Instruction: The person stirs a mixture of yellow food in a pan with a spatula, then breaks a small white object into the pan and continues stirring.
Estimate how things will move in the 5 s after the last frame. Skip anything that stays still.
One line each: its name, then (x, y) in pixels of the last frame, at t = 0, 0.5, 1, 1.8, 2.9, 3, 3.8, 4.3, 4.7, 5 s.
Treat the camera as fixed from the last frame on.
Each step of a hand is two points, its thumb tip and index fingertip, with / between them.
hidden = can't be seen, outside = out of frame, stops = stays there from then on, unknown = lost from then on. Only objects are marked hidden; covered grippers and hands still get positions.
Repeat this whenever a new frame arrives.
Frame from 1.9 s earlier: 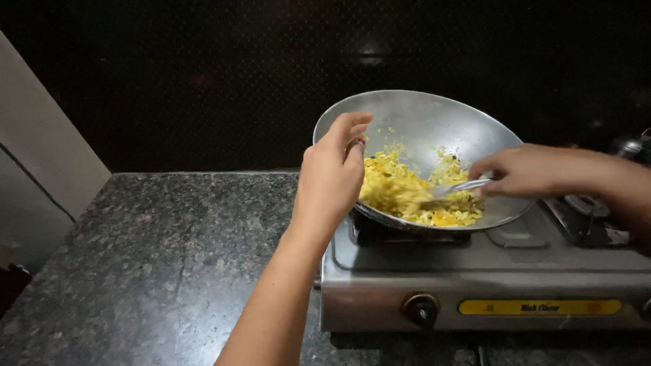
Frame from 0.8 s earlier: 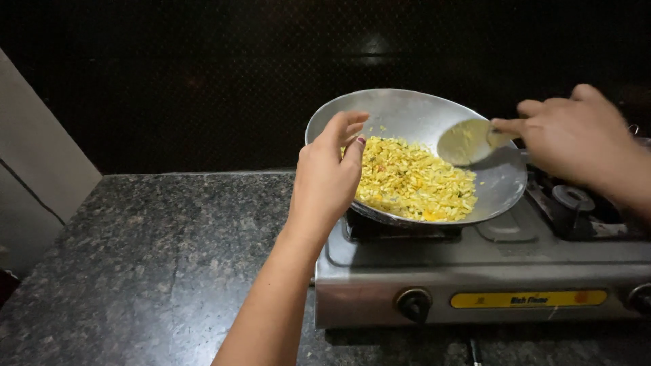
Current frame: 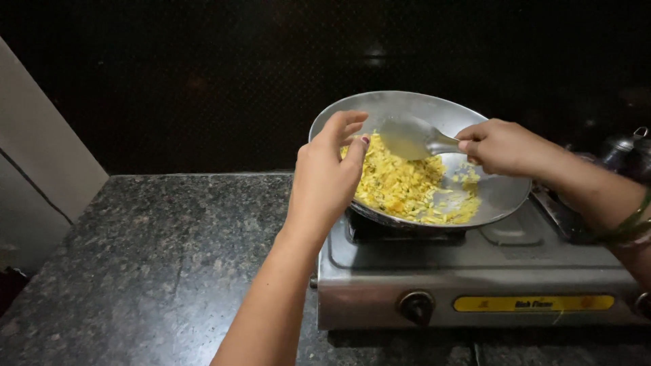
metal spatula: (427, 141) (454, 117) (457, 171) (437, 172) hidden hidden (437, 180) stops
small whitish food piece: hidden hidden hidden hidden hidden hidden (419, 136) (431, 132) (435, 126) (441, 120)
left hand: (364, 137)/(360, 112) (357, 136)/(357, 114) (348, 138)/(352, 117) (346, 145)/(352, 121) (367, 144)/(369, 125) (368, 144)/(369, 125) (405, 143)/(402, 141) (426, 135)/(428, 143) (432, 124)/(429, 137) (440, 119)/(435, 143)
right hand: (458, 149)/(454, 151) (502, 125)/(495, 107) (500, 171)/(488, 161) (479, 159)/(478, 156) (407, 198)/(390, 182) (413, 202)/(396, 191) (429, 139)/(429, 132) (431, 144)/(432, 129) (435, 140)/(435, 121) (441, 131)/(443, 121)

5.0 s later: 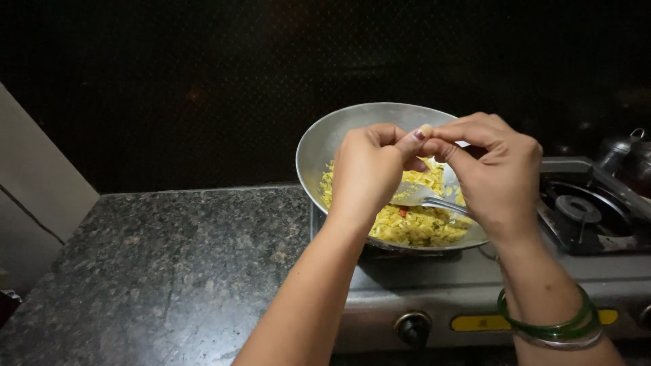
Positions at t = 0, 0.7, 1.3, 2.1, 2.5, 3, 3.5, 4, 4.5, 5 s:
metal spatula: (425, 197) (425, 197) (425, 197) (425, 197) (425, 197) (416, 198) (454, 153) (429, 199) (449, 181) (477, 142)
small whitish food piece: (426, 130) (404, 128) (410, 148) hidden hidden hidden hidden hidden hidden hidden
left hand: (425, 130)/(421, 153) (392, 130)/(398, 130) (402, 138)/(395, 150) (422, 137)/(416, 140) (429, 143)/(431, 130) (387, 149)/(388, 127) (381, 147)/(384, 131) (373, 143)/(377, 126) stops
right hand: (426, 142)/(428, 131) (422, 128)/(415, 117) (415, 149)/(430, 155) (433, 153)/(437, 139) (446, 160)/(443, 143) (428, 223)/(419, 194) (489, 172)/(482, 152) (462, 197)/(448, 175) (489, 188)/(482, 168) (507, 154)/(502, 133)

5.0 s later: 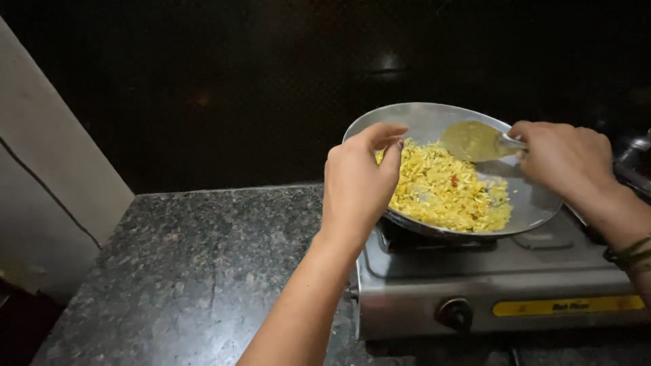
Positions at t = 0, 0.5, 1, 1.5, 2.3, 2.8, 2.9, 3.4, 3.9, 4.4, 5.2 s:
metal spatula: (492, 143) (451, 174) (482, 198) (457, 162) (425, 154) (457, 146) (451, 165) (467, 195) (432, 147) (481, 139) (445, 207)
right hand: (522, 157)/(517, 138) (491, 180)/(481, 164) (517, 188)/(511, 176) (454, 159)/(453, 175) (459, 156)/(430, 143) (497, 145)/(472, 136) (488, 156)/(466, 145) (485, 192)/(481, 180) (448, 158)/(452, 164) (513, 155)/(505, 136) (475, 196)/(474, 193)

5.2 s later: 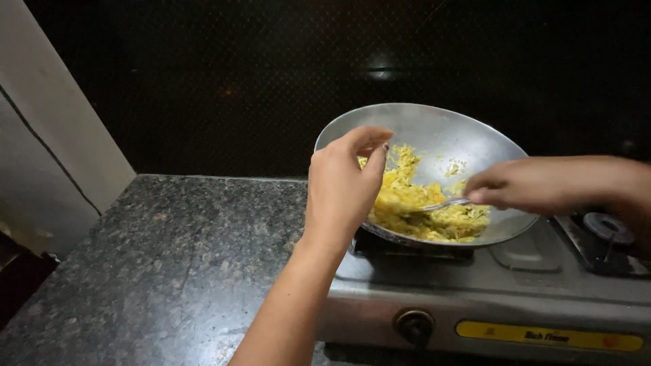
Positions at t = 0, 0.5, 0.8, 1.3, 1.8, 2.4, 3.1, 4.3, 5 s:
metal spatula: (434, 206) (444, 147) (458, 165) (408, 154) (444, 185) (435, 170) (432, 201) (489, 164) (442, 150)
left hand: (382, 146)/(386, 132) (375, 142)/(379, 129) (373, 145)/(377, 132) (367, 143)/(373, 129) (370, 144)/(374, 130) (371, 146)/(377, 132) (375, 146)/(379, 134) (372, 148)/(378, 135) (366, 152)/(370, 139)
right hand: (471, 197)/(473, 195) (472, 146)/(476, 155) (496, 164)/(502, 155) (445, 154)/(428, 138) (496, 181)/(484, 171) (484, 175)/(472, 163) (449, 199)/(469, 193) (533, 168)/(528, 152) (473, 157)/(469, 163)

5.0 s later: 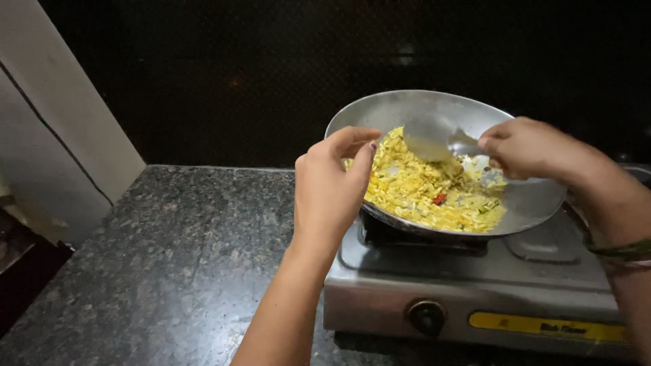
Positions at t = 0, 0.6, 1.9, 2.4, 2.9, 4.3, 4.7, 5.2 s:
metal spatula: (449, 140) (466, 126) (445, 153) (497, 132) (444, 165) (465, 139) (456, 175) (469, 147)
left hand: (369, 144)/(373, 130) (400, 147)/(406, 133) (403, 150)/(406, 137) (402, 151)/(406, 138) (407, 151)/(413, 136) (401, 153)/(406, 139) stops
right hand: (481, 147)/(477, 154) (511, 136)/(508, 127) (493, 143)/(489, 137) (543, 128)/(542, 124) (499, 139)/(495, 135) (500, 137)/(499, 127) (517, 169)/(508, 163) (517, 147)/(517, 135)

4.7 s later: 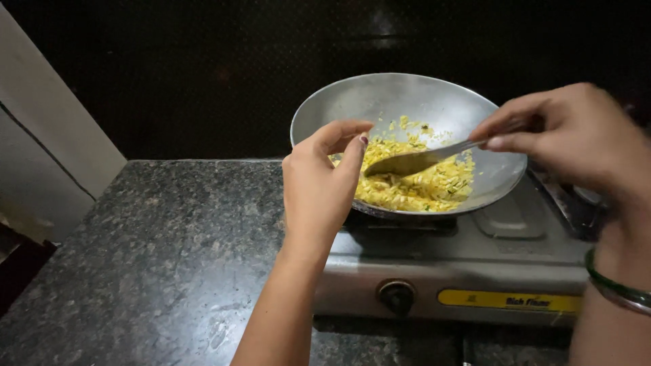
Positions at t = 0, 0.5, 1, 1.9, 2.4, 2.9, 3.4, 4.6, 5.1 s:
metal spatula: (427, 158) (438, 130) (431, 132) (391, 158) (410, 148) (439, 126) (430, 132) (419, 138) (458, 117)
left hand: (359, 137)/(364, 123) (362, 138)/(366, 124) (358, 139)/(363, 126) (349, 142)/(356, 125) (356, 138)/(360, 123) (356, 139)/(363, 124) (355, 137)/(360, 124) (348, 135)/(355, 121) (346, 137)/(351, 124)
right hand: (484, 149)/(476, 144) (484, 127)/(484, 116) (467, 140)/(456, 132) (408, 149)/(413, 150) (438, 139)/(441, 138) (468, 129)/(458, 116) (469, 134)/(452, 116) (449, 133)/(450, 133) (498, 119)/(486, 105)

